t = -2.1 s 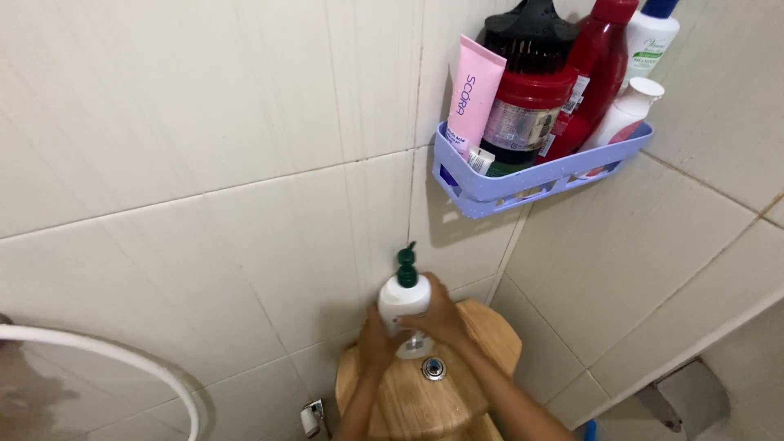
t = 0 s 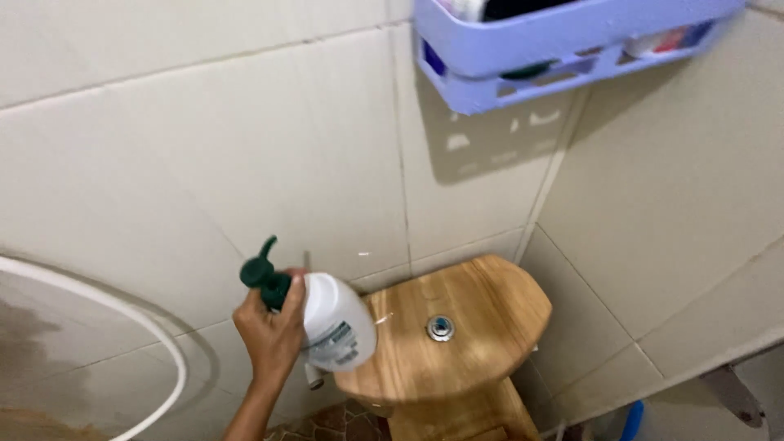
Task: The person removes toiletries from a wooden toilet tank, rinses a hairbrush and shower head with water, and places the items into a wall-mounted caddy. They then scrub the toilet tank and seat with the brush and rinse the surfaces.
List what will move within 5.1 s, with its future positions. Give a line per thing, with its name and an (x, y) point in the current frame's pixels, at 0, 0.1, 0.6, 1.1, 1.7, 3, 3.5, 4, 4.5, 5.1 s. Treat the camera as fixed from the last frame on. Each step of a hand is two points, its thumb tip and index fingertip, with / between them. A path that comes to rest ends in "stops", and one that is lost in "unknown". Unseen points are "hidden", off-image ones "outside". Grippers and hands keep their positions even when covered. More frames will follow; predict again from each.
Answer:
white pump bottle with green top: (323, 318) (320, 328) (330, 330) (323, 331) (316, 330) (308, 336) (305, 332) (301, 319) (296, 309) (302, 306)
dark brown scrub brush: hidden (574, 371) (417, 288) (471, 266) (440, 329) (408, 346) (451, 349) (362, 364) (352, 383) (497, 263)
left hand: (300, 280)/(296, 270) (298, 288)/(295, 280) (361, 328)/(315, 291) (346, 359)/(287, 297) (344, 356)/(295, 330) (334, 360)/(284, 339) (330, 356)/(282, 333) (322, 338)/(286, 319) (315, 323)/(282, 295) (322, 323)/(281, 295)

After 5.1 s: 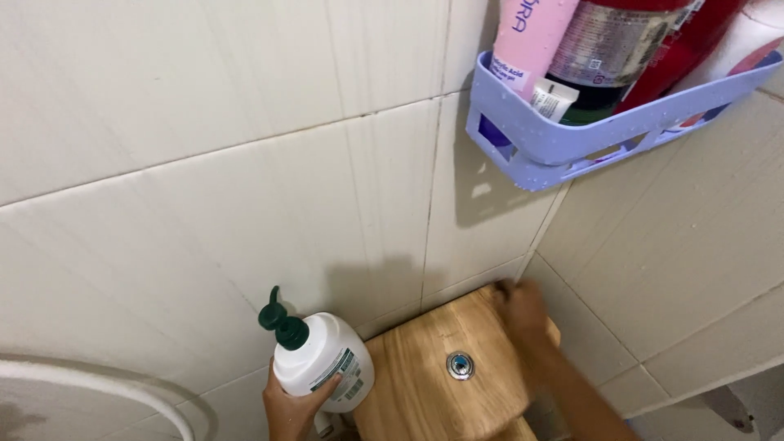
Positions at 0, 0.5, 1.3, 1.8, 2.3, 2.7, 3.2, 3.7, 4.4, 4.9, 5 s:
white pump bottle with green top: (321, 359) (366, 335) (475, 284) stops
dark brown scrub brush: (503, 292) (480, 312) (527, 383) (421, 438) outside (407, 386) hidden hidden (410, 394) stops
white shower head with hose: hidden hidden hidden hidden outside outside outside outside (503, 389) (541, 434) outside
left hand: (344, 375)/(293, 347) (386, 356)/(341, 324) (483, 311)/(450, 270) (359, 366)/(345, 363) outside outside outside outside outside (374, 411)/(354, 381) (411, 415)/(390, 385)
right hand: (496, 294)/(496, 284) (464, 314)/(464, 319) (508, 382)/(513, 359) (412, 434)/(413, 407) outside/(388, 435) (395, 372)/(404, 338) outside outside (502, 420)/(495, 407) outside outside

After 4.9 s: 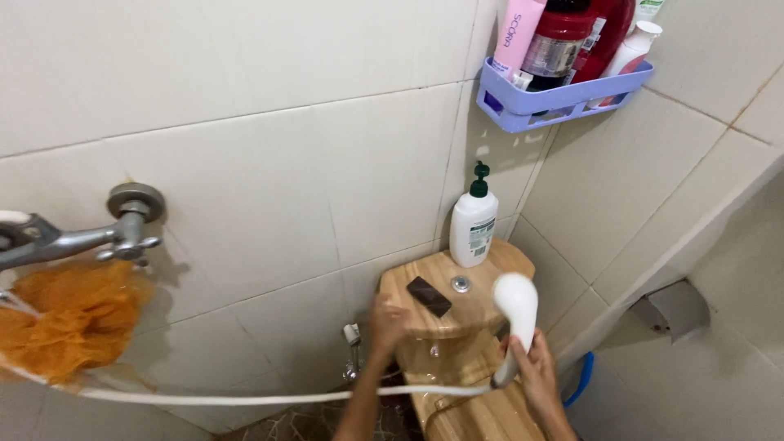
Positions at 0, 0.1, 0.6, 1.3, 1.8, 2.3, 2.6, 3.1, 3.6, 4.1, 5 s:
dark brown scrub brush: (429, 296) (429, 296) (422, 291) (424, 307) (417, 315) (423, 311) (451, 294) (444, 294) (435, 298) stops
white shower head with hose: (518, 312) (520, 327) (589, 325) (480, 337) (473, 315) (541, 303) (543, 356) (596, 387) (479, 399) (323, 324) outside
left hand: (401, 312)/(386, 294) (428, 314)/(412, 297) (440, 299)/(404, 287) (412, 287)/(427, 303) (404, 295)/(417, 303) (424, 303)/(412, 287) (452, 305)/(442, 287) (445, 304)/(431, 276) (417, 388)/(411, 378) (373, 376)/(361, 353) (112, 239)/(114, 230)
right hand: (515, 336)/(513, 334) (516, 353)/(515, 345) (575, 349)/(578, 339) (482, 364)/(479, 361) (475, 344)/(471, 331) (533, 328)/(534, 322) (537, 382)/(537, 369) (583, 402)/(584, 401) (474, 433)/(475, 412) (340, 353)/(339, 334) (155, 223)/(160, 213)

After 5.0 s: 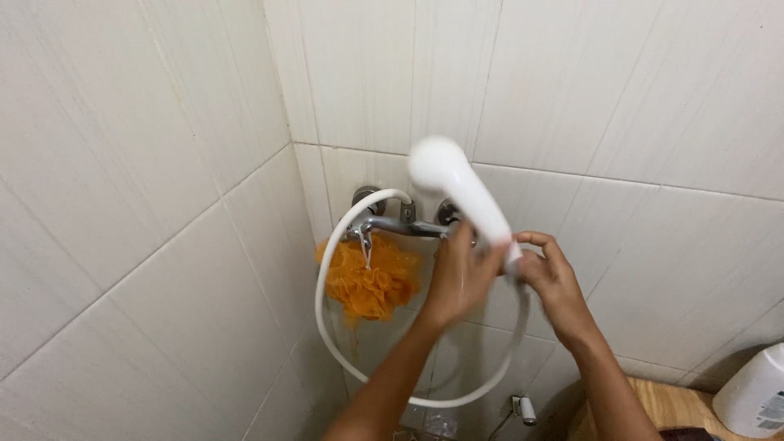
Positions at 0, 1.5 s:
dark brown scrub brush: (686, 435) outside
white shower head with hose: (459, 187) (398, 201)
left hand: (501, 245)/(491, 236) (413, 189)/(407, 181)
right hand: (525, 244)/(508, 233) (652, 418)/(635, 383)

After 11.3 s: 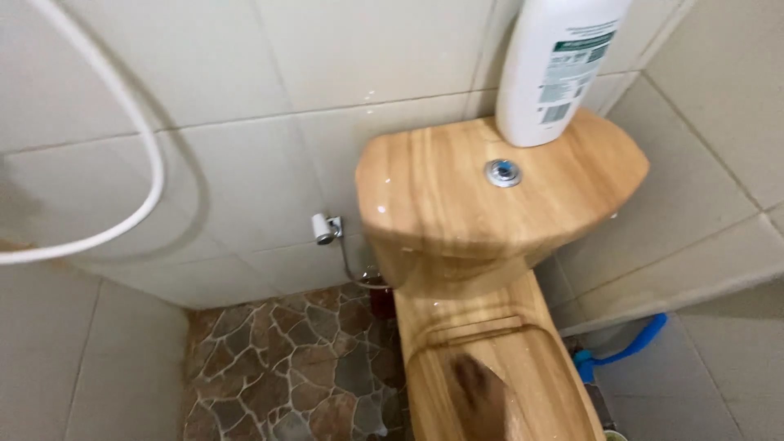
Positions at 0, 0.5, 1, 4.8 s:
dark brown scrub brush: (470, 377) (571, 404) outside (585, 401)
wood-patterned toilet lid: (500, 392) (500, 392) (526, 344) hidden
right hand: (430, 345)/(420, 342) (566, 409)/(565, 372) outside (578, 395)/(573, 394)

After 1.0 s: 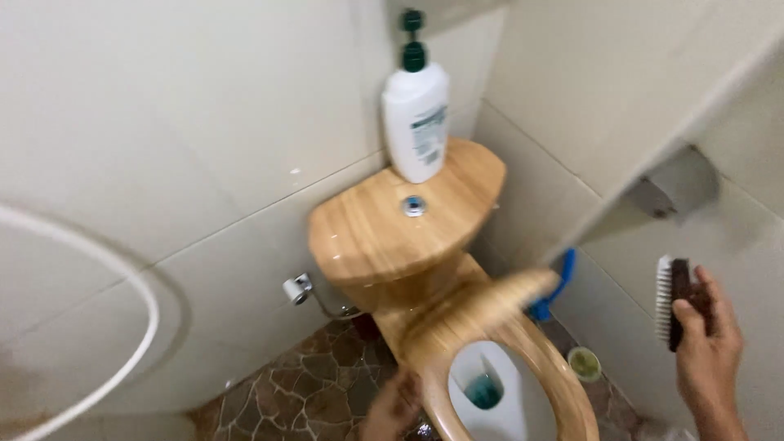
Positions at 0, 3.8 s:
dark brown scrub brush: (673, 303) (540, 338)
right hand: (678, 305)/(696, 272) (533, 336)/(530, 336)

